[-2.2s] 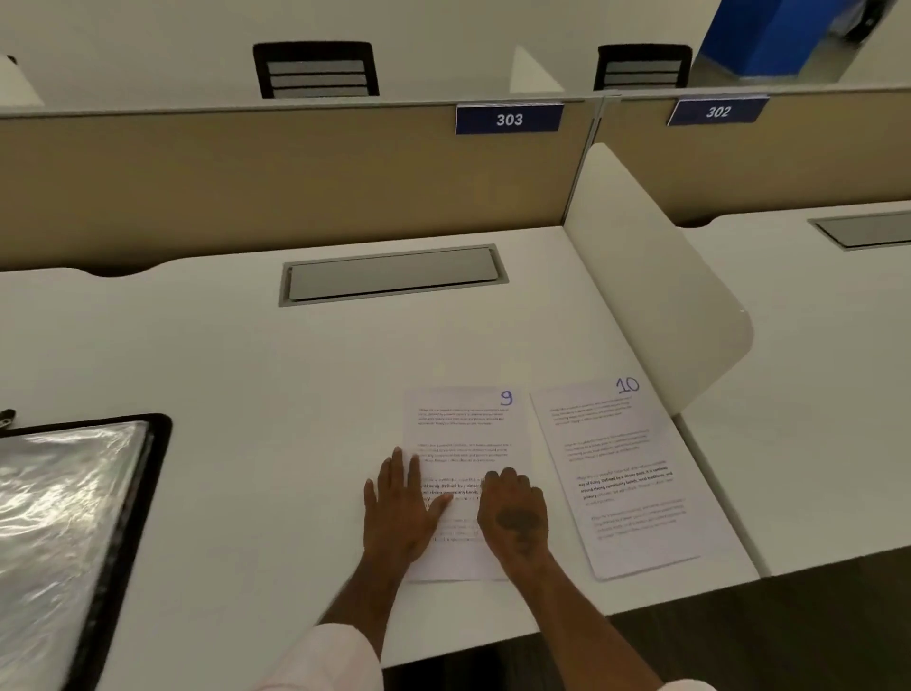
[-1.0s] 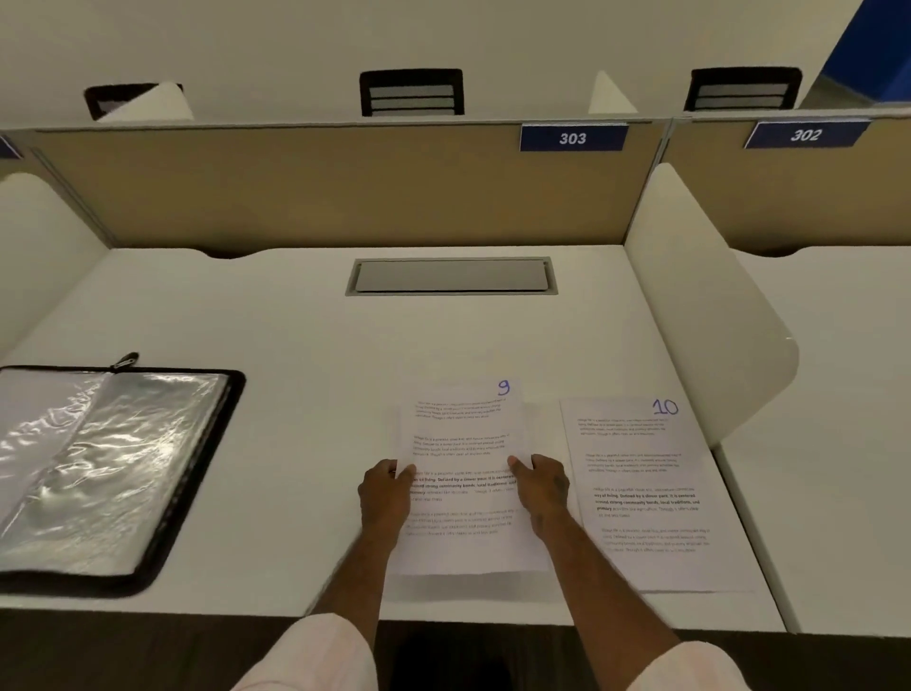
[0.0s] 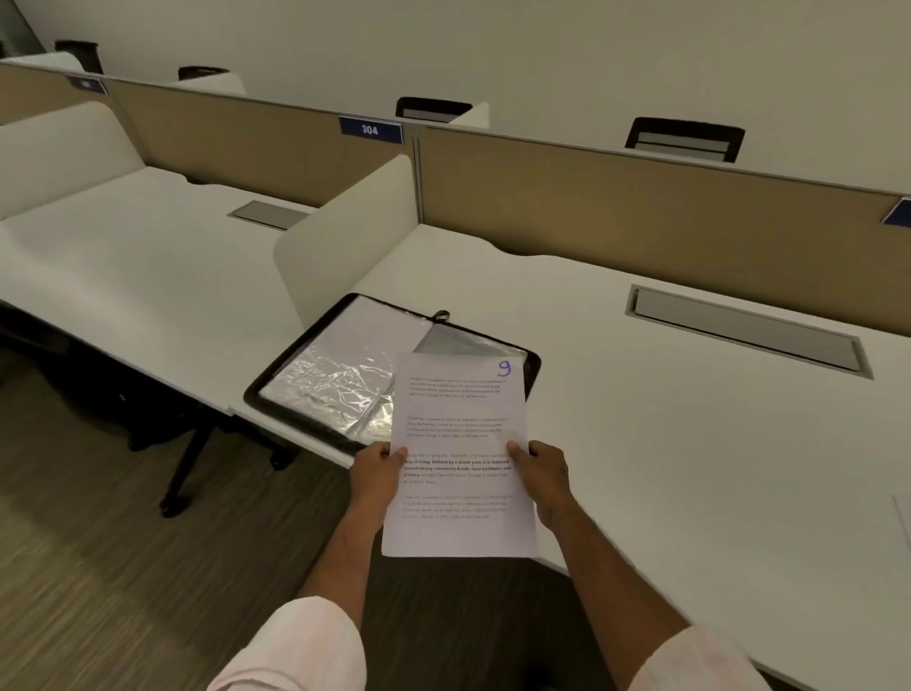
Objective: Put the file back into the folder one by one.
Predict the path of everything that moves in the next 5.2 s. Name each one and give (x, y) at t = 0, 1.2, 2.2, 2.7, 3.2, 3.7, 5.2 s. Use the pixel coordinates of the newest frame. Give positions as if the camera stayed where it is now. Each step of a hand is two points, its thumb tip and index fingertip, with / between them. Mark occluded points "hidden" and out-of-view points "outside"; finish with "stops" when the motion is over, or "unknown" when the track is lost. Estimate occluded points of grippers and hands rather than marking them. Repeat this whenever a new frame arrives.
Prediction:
printed sheet numbered 9: (460, 456) (418, 370) (362, 390) (378, 418) (417, 446) (419, 455) (386, 465)
left hand: (403, 451)/(406, 455) (397, 347)/(386, 352) (360, 354)/(382, 385) (379, 384)/(392, 405) (380, 442)/(383, 441) (394, 433)/(380, 437) (378, 415)/(378, 424)
right hand: (512, 444)/(512, 464) (452, 365)/(462, 347) (368, 365)/(364, 381) (388, 396)/(394, 413) (428, 422)/(435, 436) (432, 435)/(441, 442) (366, 485)/(377, 477)

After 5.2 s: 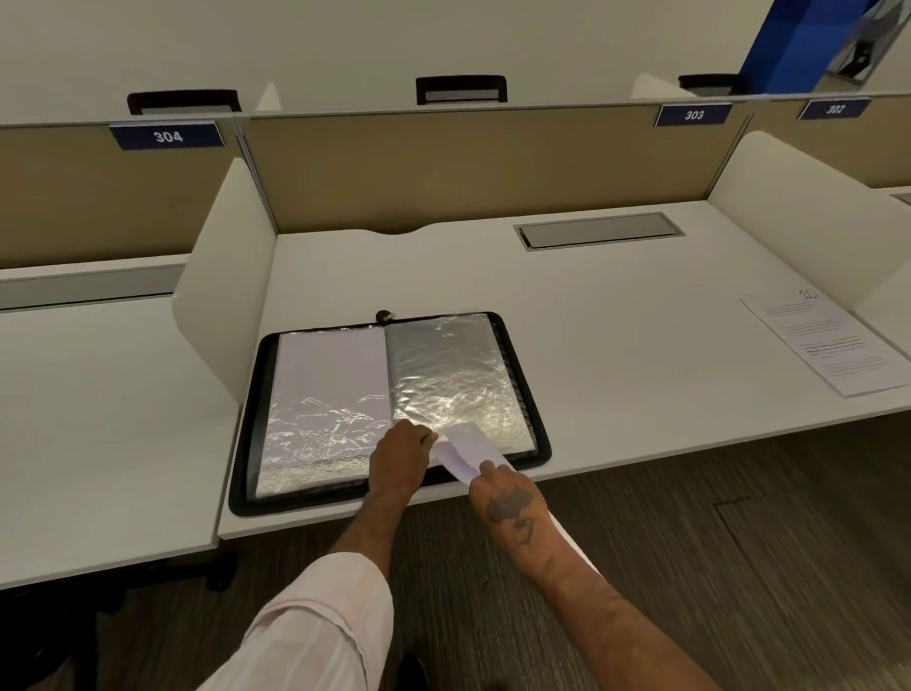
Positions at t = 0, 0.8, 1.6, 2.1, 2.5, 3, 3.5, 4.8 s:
printed sheet numbered 9: (487, 464) (459, 495) (461, 458) (450, 427) (452, 420) (446, 397) (443, 378) (390, 344)
left hand: (431, 429)/(430, 439) (452, 434)/(446, 441) (440, 459)/(436, 461) (441, 456)/(435, 456) (447, 461)/(444, 459) (439, 458)/(439, 458) (452, 460)/(445, 447) (400, 399)/(381, 365)
right hand: (485, 493)/(482, 481) (495, 447)/(491, 447) (498, 505)/(499, 491) (481, 447)/(489, 449) (499, 467)/(500, 464) (500, 439)/(507, 424) (490, 419)/(510, 413) (391, 402)/(396, 402)

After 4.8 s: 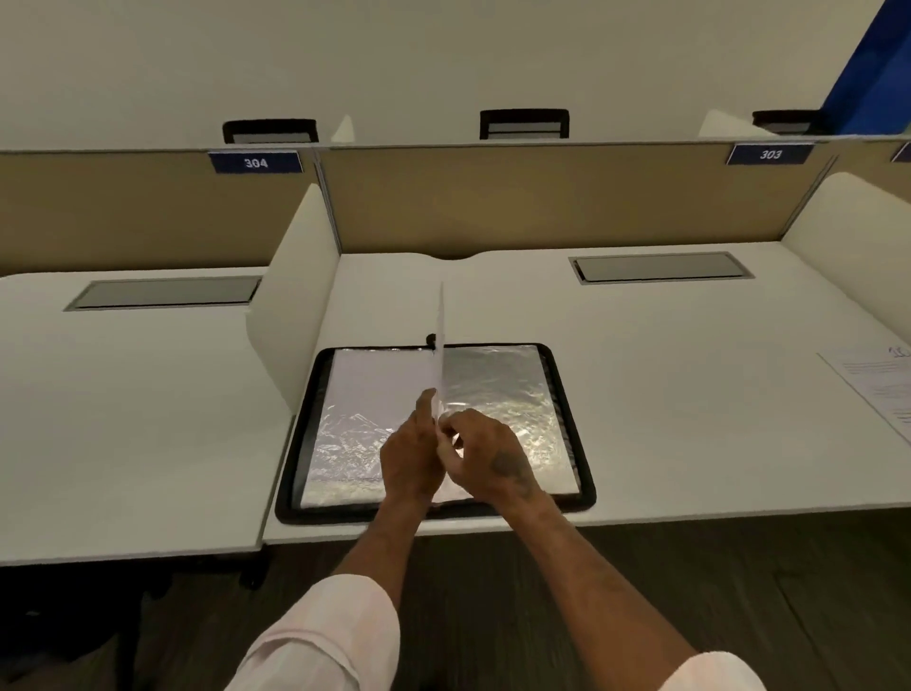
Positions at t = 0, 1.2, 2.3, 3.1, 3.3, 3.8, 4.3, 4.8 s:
printed sheet numbered 9: (440, 373) (370, 415) stops
printed sheet numbered 10: (877, 388) (877, 388) (877, 388) (908, 411) (908, 413) (902, 419) (888, 413) (838, 404)
left hand: (445, 429)/(429, 393) (486, 418)/(465, 381) (906, 379)/(858, 349) outside/(862, 375) outside/(864, 377) outside/(870, 409) (887, 395)/(892, 408) (838, 400)/(844, 417)
right hand: (437, 433)/(442, 432) (542, 428)/(567, 396) outside outside outside outside outside (901, 382)/outside

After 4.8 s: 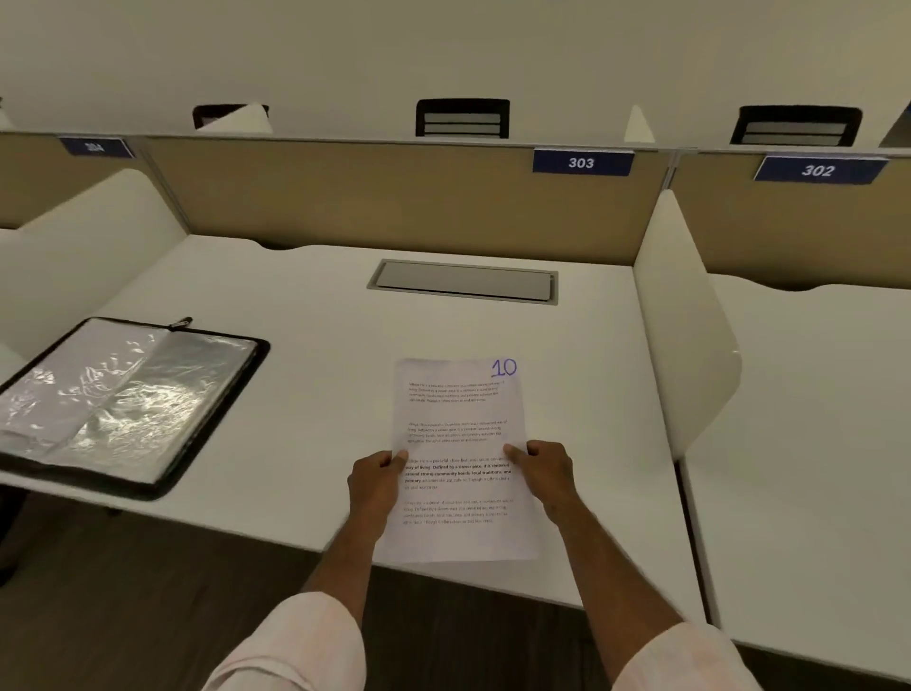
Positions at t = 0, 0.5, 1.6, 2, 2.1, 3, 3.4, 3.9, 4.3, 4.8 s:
printed sheet numbered 10: (458, 460) (257, 480) (148, 393) (129, 373) (119, 380) (56, 434) (58, 466) (69, 475) (65, 475) (43, 469)
left hand: (404, 453)/(408, 473) (183, 482)/(188, 495) (95, 376)/(82, 383) (105, 363)/(103, 368) (100, 369)/(104, 372) outside/(61, 413) (33, 467)/(57, 443) (65, 451)/(80, 457) (82, 449)/(73, 453) (83, 453)/(87, 457)
right hand: (507, 449)/(519, 467) (300, 459)/(307, 476) (172, 371)/(181, 349) (97, 343)/(101, 375) (108, 353)/(98, 373) (24, 409)/(30, 426) (31, 439)/(46, 448) (37, 446)/(64, 450) (34, 451)/(60, 448) outside/(14, 468)

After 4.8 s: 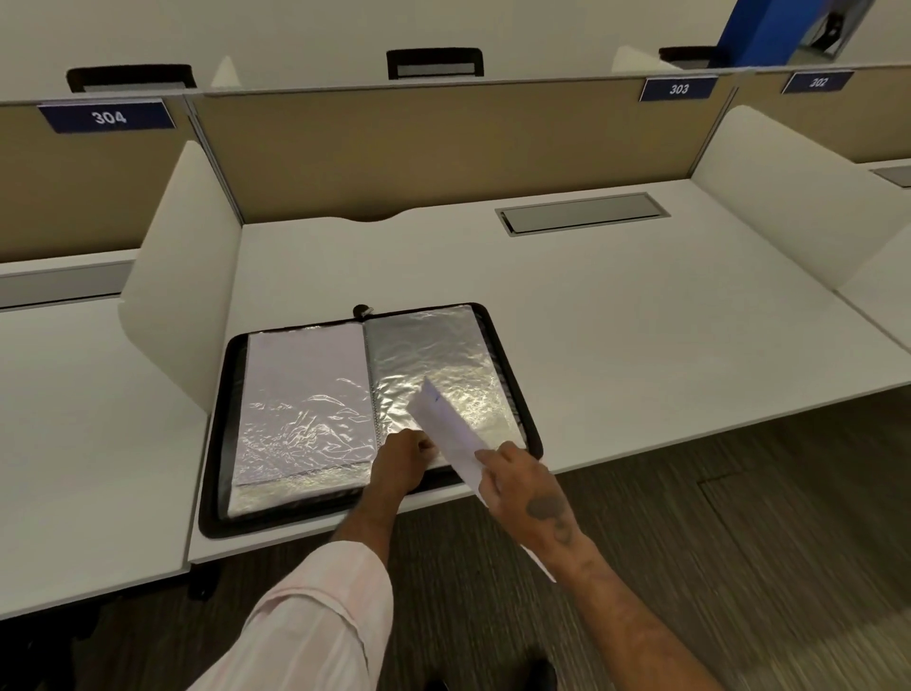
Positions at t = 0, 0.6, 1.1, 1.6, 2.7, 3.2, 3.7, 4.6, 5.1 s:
printed sheet numbered 10: (470, 459) (493, 483) (531, 494) (488, 443) (483, 463) (459, 518) (464, 493) (447, 458) (437, 429)
left hand: (426, 451)/(427, 456) (416, 439)/(425, 436) (426, 434)/(427, 439) (438, 451)/(438, 454) (426, 436)/(429, 443) (432, 442)/(429, 443) (464, 445)/(462, 441) (415, 473)/(412, 472) (413, 483)/(412, 469)
right hand: (482, 475)/(476, 458) (506, 547)/(500, 523) (503, 537)/(504, 516) (495, 480)/(489, 457) (471, 540)/(474, 511) (479, 460)/(476, 445) (494, 446)/(508, 449) (490, 489)/(489, 479) (471, 461)/(479, 464)

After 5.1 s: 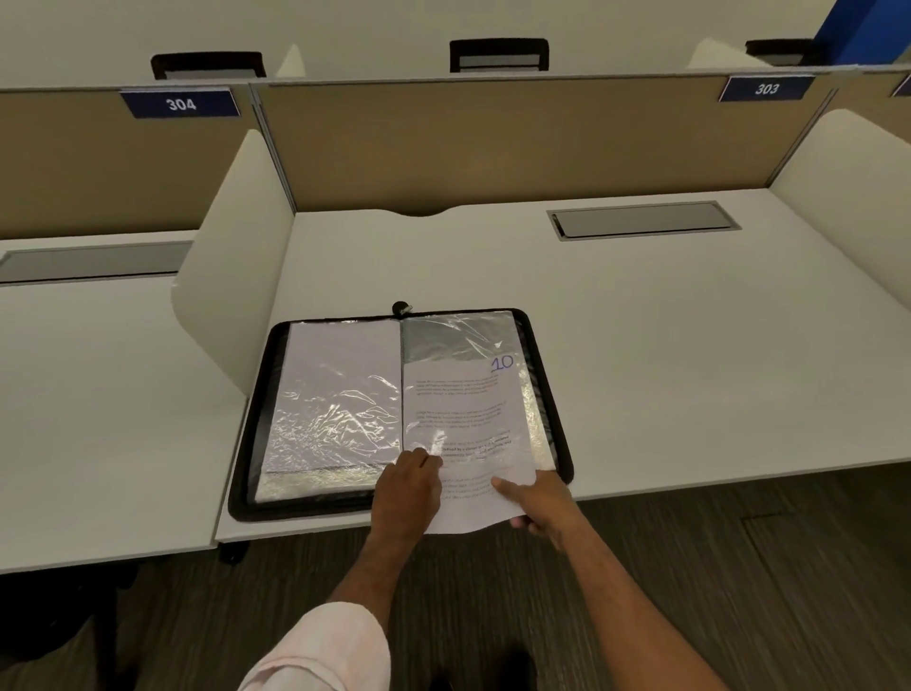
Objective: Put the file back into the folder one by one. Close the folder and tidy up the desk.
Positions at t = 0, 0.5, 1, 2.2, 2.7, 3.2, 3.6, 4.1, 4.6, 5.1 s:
printed sheet numbered 9: (337, 393) (337, 393) (337, 393) (337, 393) (369, 387) hidden hidden hidden hidden hidden
printed sheet numbered 10: (465, 439) (463, 411) (463, 393) (461, 382) (461, 382) hidden hidden hidden hidden hidden
black zip folder with clear sleeves: (401, 410) (401, 410) (401, 410) (401, 410) (402, 406) (398, 405) (402, 408) (398, 408) (400, 408) (427, 404)
left hand: (436, 491)/(435, 477) (434, 487)/(439, 468) (445, 481)/(447, 462) (353, 439)/(274, 448) (361, 412)/(326, 391) (500, 437)/(476, 385) (372, 420)/(332, 389) (316, 444)/(250, 417) (290, 439)/(239, 437) (338, 292)/(355, 315)
right hand: (497, 479)/(504, 482) (510, 465)/(514, 460) (515, 438)/(531, 429) (471, 467)/(488, 426) (458, 417)/(483, 413) (503, 404)/(514, 388) (482, 422)/(492, 393) (477, 437)/(488, 400) (469, 469)/(482, 426) (481, 342)/(479, 356)

